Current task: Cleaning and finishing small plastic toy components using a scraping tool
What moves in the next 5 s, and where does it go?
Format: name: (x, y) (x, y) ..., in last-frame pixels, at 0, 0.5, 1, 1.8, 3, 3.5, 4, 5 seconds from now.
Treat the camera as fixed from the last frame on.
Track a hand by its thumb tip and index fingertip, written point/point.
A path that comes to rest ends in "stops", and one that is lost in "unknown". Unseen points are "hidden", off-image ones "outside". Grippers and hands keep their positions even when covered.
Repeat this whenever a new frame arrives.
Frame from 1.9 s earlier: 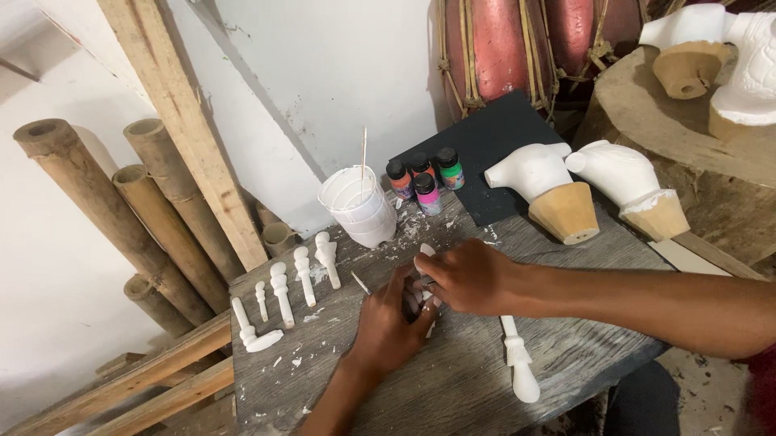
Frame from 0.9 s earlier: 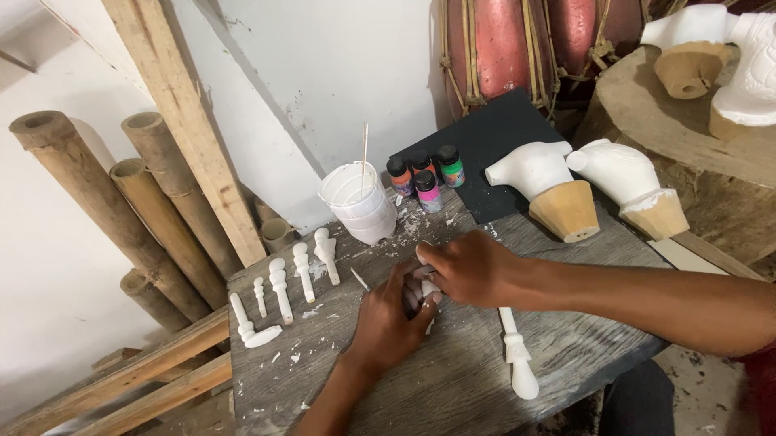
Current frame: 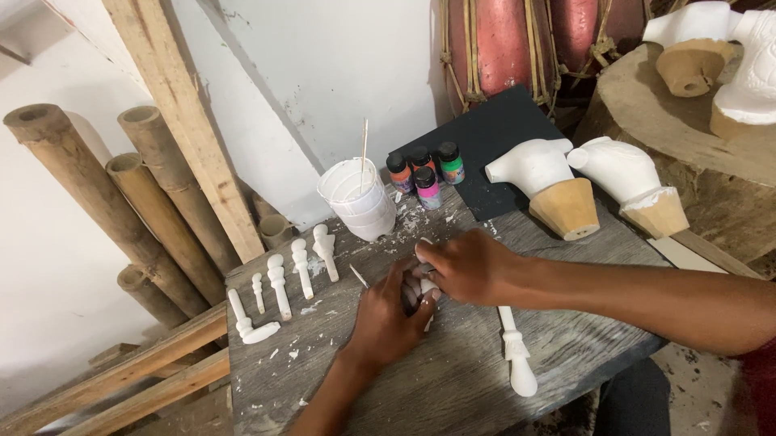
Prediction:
right hand: (431, 268)/(430, 256) (432, 273)/(430, 261) (431, 280)/(426, 259) (424, 284)/(424, 260) (429, 282)/(424, 258) (432, 275)/(427, 259) (429, 278)/(429, 261) (426, 284)/(424, 262)

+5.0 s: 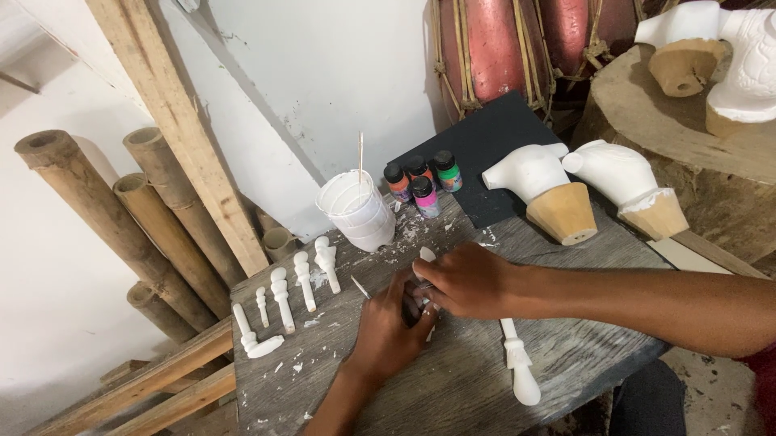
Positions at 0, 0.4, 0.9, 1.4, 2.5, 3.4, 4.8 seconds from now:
small gray sandpaper scraper: (421, 291) (421, 291) (421, 288) (422, 282) (422, 276) stops
right hand: (426, 293)/(423, 271) (421, 292)/(424, 273) (433, 292)/(420, 271) (434, 288)/(422, 270) (422, 276)/(432, 266) (433, 279)/(421, 259) (429, 276)/(423, 269)

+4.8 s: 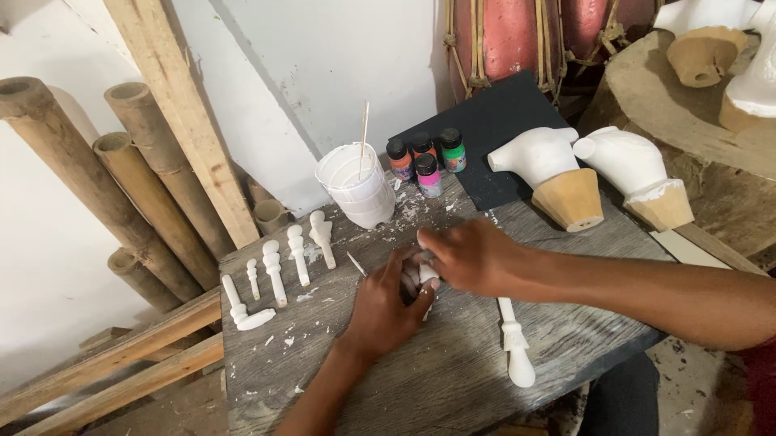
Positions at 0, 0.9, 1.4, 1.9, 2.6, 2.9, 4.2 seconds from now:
right hand: (430, 257)/(425, 249) (433, 265)/(424, 250) (428, 254)/(438, 248) (435, 262)/(426, 239) (433, 260)/(425, 240) (434, 259)/(427, 241) (429, 272)/(426, 245)

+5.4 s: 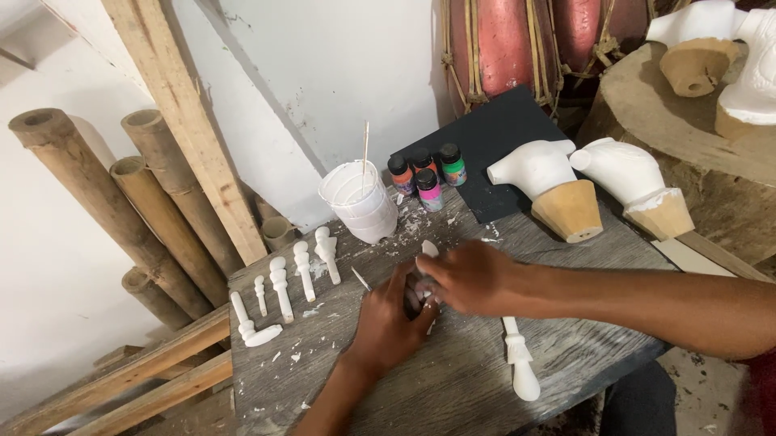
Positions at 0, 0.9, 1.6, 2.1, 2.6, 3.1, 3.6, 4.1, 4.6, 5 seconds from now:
small gray sandpaper scraper: (423, 285) (425, 279) (424, 275) (424, 275) (423, 285) (424, 286) (425, 285) (424, 274) (425, 268) (424, 279)
right hand: (429, 289)/(426, 268) (430, 279)/(429, 262) (436, 277)/(429, 257) (432, 276)/(430, 259) (429, 285)/(427, 264) (427, 288)/(426, 264) (437, 289)/(429, 266) (428, 276)/(427, 254) (429, 273)/(434, 254) (434, 284)/(426, 260)

